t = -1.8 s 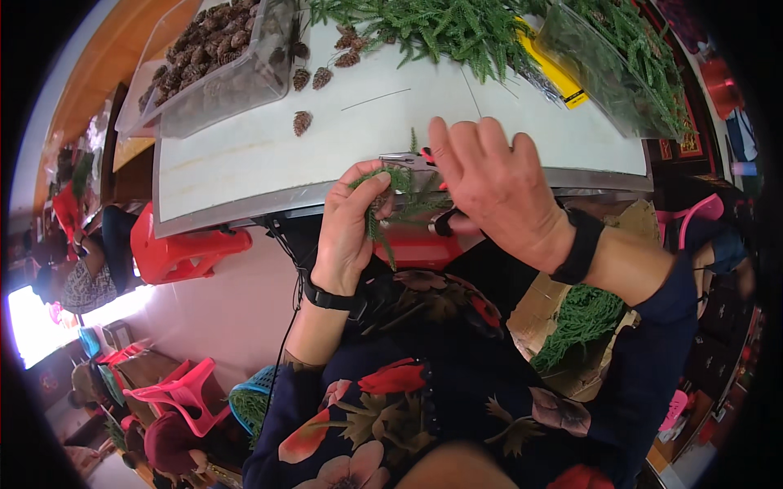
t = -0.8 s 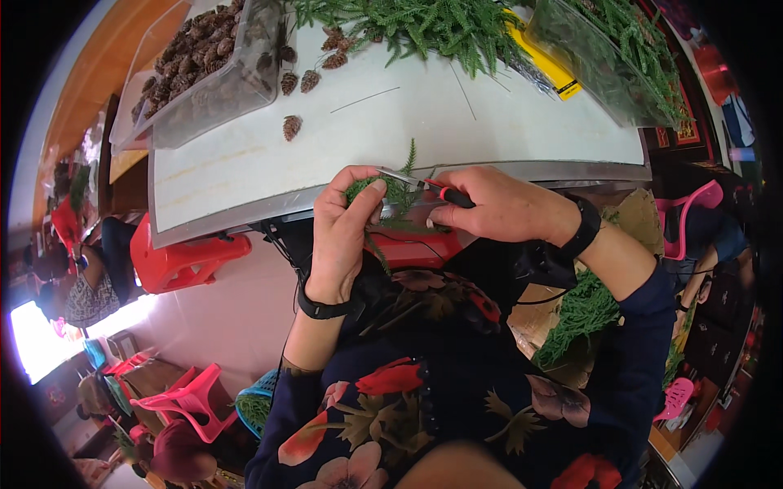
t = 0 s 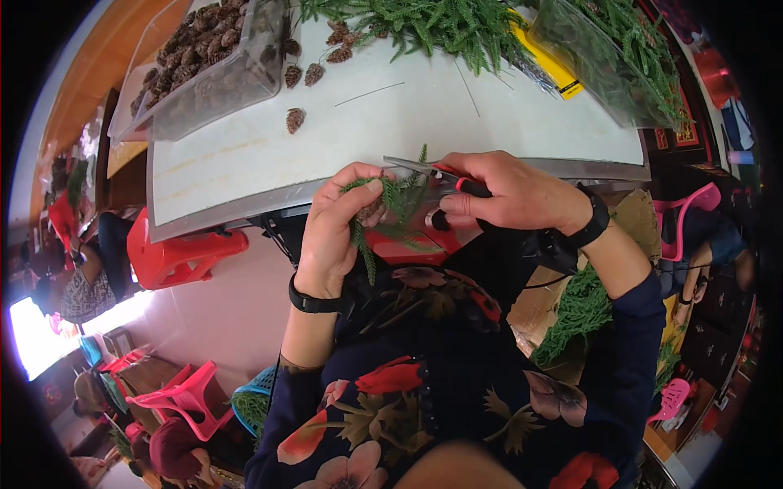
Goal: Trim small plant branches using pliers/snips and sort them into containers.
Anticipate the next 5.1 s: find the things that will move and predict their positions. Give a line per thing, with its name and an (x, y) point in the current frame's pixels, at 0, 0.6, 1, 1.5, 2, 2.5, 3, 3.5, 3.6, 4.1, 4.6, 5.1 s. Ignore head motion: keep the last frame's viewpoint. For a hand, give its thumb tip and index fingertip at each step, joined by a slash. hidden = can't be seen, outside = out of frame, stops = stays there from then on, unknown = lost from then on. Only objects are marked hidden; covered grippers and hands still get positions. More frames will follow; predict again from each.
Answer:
red and black needle-nose pliers: (440, 172) (435, 192) (436, 189) (442, 189) (443, 191) (440, 192) (440, 194) (447, 187) (446, 189) (448, 191) (448, 190) (442, 189)
green sprig with pine cone: (387, 205) (391, 229) (392, 211) (393, 226) (394, 225) (393, 212) (395, 239) stops
left hand: (375, 184)/(383, 173) (377, 199)/(391, 186) (376, 181)/(387, 179) (394, 200)/(389, 194) (396, 199)/(390, 192) (391, 194)/(386, 187) (393, 208)/(392, 200) (387, 201)/(387, 199) (388, 203)/(390, 200) (389, 206)/(393, 201) (387, 204)/(392, 202) (391, 196)/(408, 191)
right hand: (444, 209)/(441, 185) (447, 224)/(444, 197) (446, 215)/(458, 196) (445, 220)/(452, 198) (457, 215)/(456, 186) (456, 215)/(453, 188) (458, 216)/(449, 189) (452, 214)/(449, 182) (451, 212)/(446, 179) (459, 217)/(453, 187) (453, 214)/(445, 182) (456, 212)/(445, 183)

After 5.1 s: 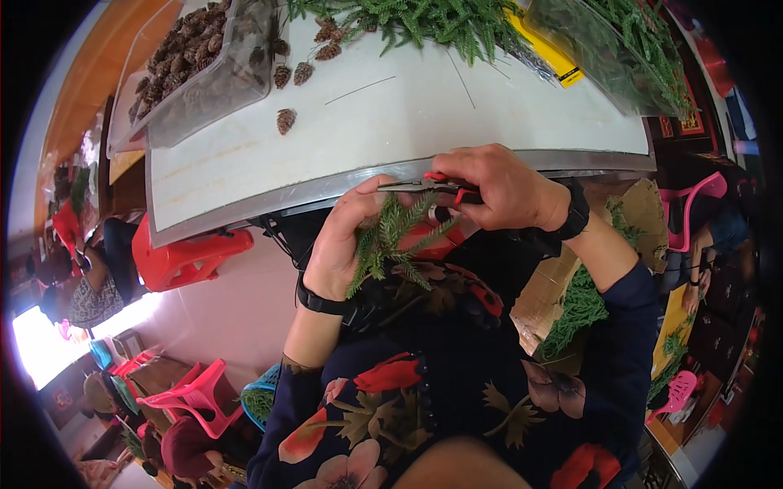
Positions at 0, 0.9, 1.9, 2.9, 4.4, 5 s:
red and black needle-nose pliers: (437, 185) (432, 182) (415, 182) (410, 172) (706, 93) (705, 99)
green sprig with pine cone: (387, 236) (378, 182) (352, 167) (354, 180) hidden hidden
left hand: (383, 195)/(400, 189) (373, 183)/(359, 172) (364, 184)/(350, 173) (350, 186)/(343, 175) (362, 145)/(355, 141) (365, 147)/(356, 142)
right hand: (451, 208)/(439, 179) (434, 213)/(440, 188) (417, 209)/(436, 185) (411, 203)/(427, 180) (690, 88)/(684, 106) (687, 94)/(690, 97)

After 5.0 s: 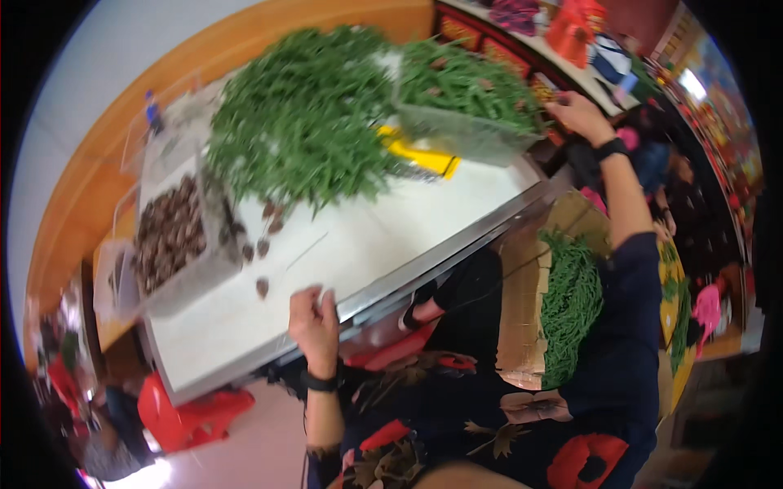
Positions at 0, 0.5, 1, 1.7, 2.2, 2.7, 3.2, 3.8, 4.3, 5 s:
red and black needle-nose pliers: (557, 98) (537, 93) (408, 216) stops
small brown wired pine cone: (263, 247) (263, 247) (263, 247) (272, 247) (280, 247) (344, 288) (343, 315) (346, 306) (366, 293) (445, 281)
left hand: (324, 293)/(316, 292) (329, 295)/(321, 292) (303, 301)/(288, 295) (270, 250)/(260, 249) (286, 249)/(273, 248) (352, 293)/(335, 279) (351, 315)/(338, 305) (352, 310)/(342, 303) (371, 295)/(363, 289) (370, 163)/(365, 154)
right hand: (541, 109)/(547, 106) (529, 113)/(532, 96) (410, 236)/(412, 210) (401, 232)/(404, 206) (407, 247)/(409, 229) (357, 271)/(349, 262) (350, 302)/(345, 296) (344, 283)/(346, 281) (367, 273)/(361, 274) (442, 261)/(435, 266)

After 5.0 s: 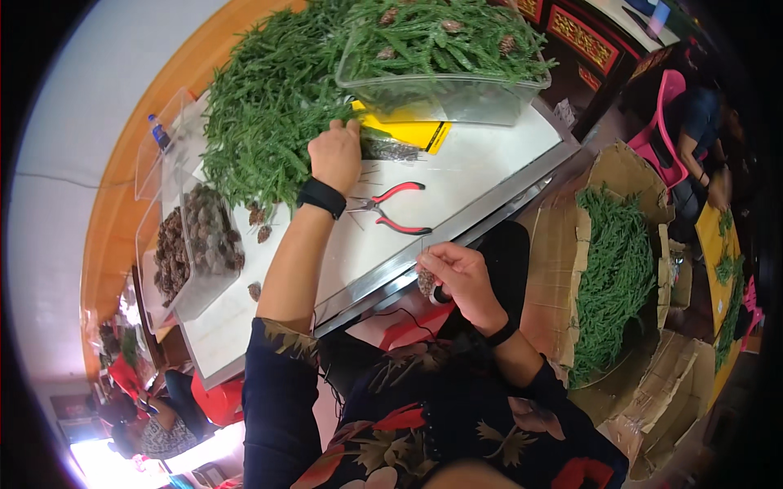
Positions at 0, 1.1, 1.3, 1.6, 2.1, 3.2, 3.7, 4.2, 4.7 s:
small brown wired pine cone: (426, 282) (317, 295) (305, 298) (314, 302) (320, 304) (337, 309) (338, 306) (336, 308) (308, 309)
green fir sprig: hidden (297, 261) (302, 271) (309, 280) (308, 281) (312, 282) (314, 285) (316, 287) (310, 292)
left hand: (352, 144)/(346, 135) (295, 284)/(290, 268) (296, 294)/(292, 278) (295, 298)/(301, 282) (281, 300)/(296, 288) (300, 304)/(303, 292) (303, 303)/(308, 292) (303, 303)/(311, 293) (299, 308)/(304, 299)
right hand: (424, 258)/(419, 263) (323, 271)/(321, 268) (311, 275)/(307, 272) (317, 280)/(316, 275) (325, 281)/(325, 275) (330, 300)/(329, 295) (332, 300)/(331, 295) (330, 307)/(328, 294) (324, 309)/(315, 296)

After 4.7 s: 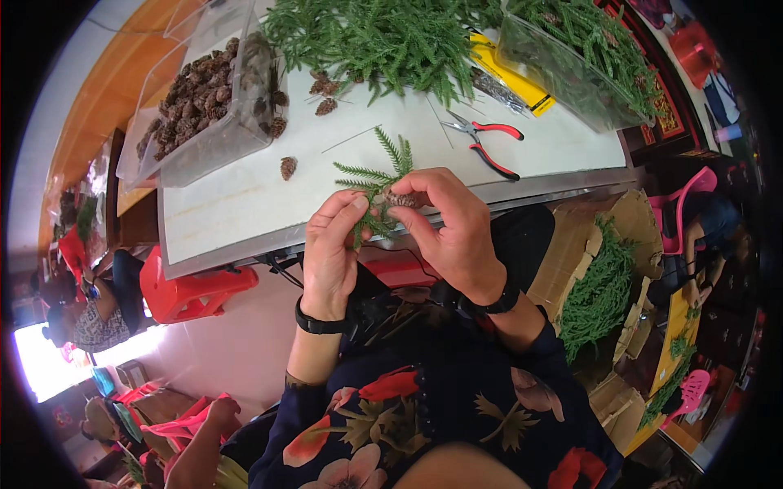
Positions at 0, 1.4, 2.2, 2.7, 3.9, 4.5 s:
small brown wired pine cone: (403, 199) (376, 238) (430, 234) hidden hidden hidden
green fir sprig: (379, 185) (373, 213) (418, 213) (417, 231) (430, 249) (420, 229)
left hand: (359, 199)/(367, 191) (362, 224)/(359, 223) (421, 221)/(422, 214) (420, 235)/(425, 229) (418, 245)/(422, 240) (413, 233)/(409, 226)
right hand: (398, 209)/(406, 189) (367, 247)/(377, 236) (439, 206)/(442, 200) (424, 224)/(428, 226) (445, 230)/(429, 226) (454, 203)/(452, 173)

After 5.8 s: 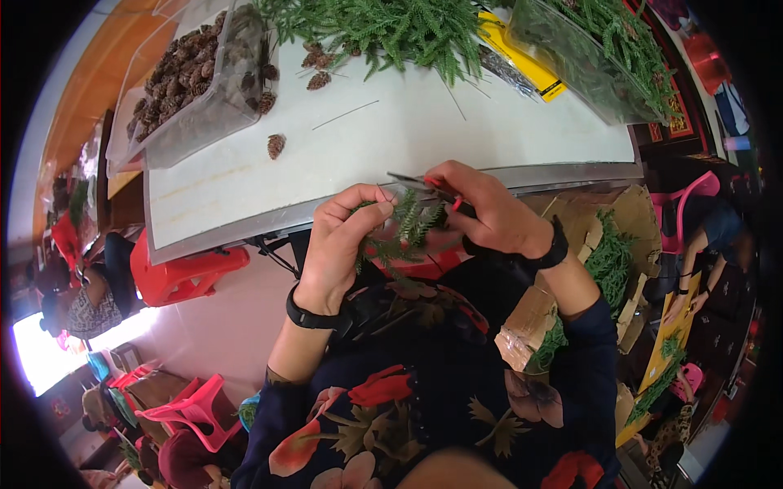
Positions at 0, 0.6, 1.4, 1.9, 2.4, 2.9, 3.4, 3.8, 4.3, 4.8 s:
red and black needle-nose pliers: (438, 191) (427, 215) (439, 208) (443, 224) (443, 213) (444, 226) (443, 223) (452, 214) (451, 223) (441, 225)
green fir sprig: (401, 227) (381, 286) (395, 253) (388, 290) (394, 256) (384, 297) (398, 244) (400, 275) (397, 286) (397, 239)
left hand: (384, 208)/(390, 203) (381, 251)/(398, 242) (387, 220)/(390, 217) (387, 243)/(405, 238) (386, 225)/(391, 223) (389, 252)/(402, 248) (389, 222)/(397, 215) (388, 229)/(399, 224) (391, 241)/(404, 235) (389, 223)/(392, 213)
right hand: (441, 211)/(434, 183) (451, 218)/(421, 199) (457, 226)/(438, 196) (459, 225)/(441, 205) (460, 234)/(444, 206) (462, 223)/(436, 206) (455, 242)/(447, 219) (466, 228)/(447, 196) (469, 235)/(452, 215) (435, 255)/(432, 232)

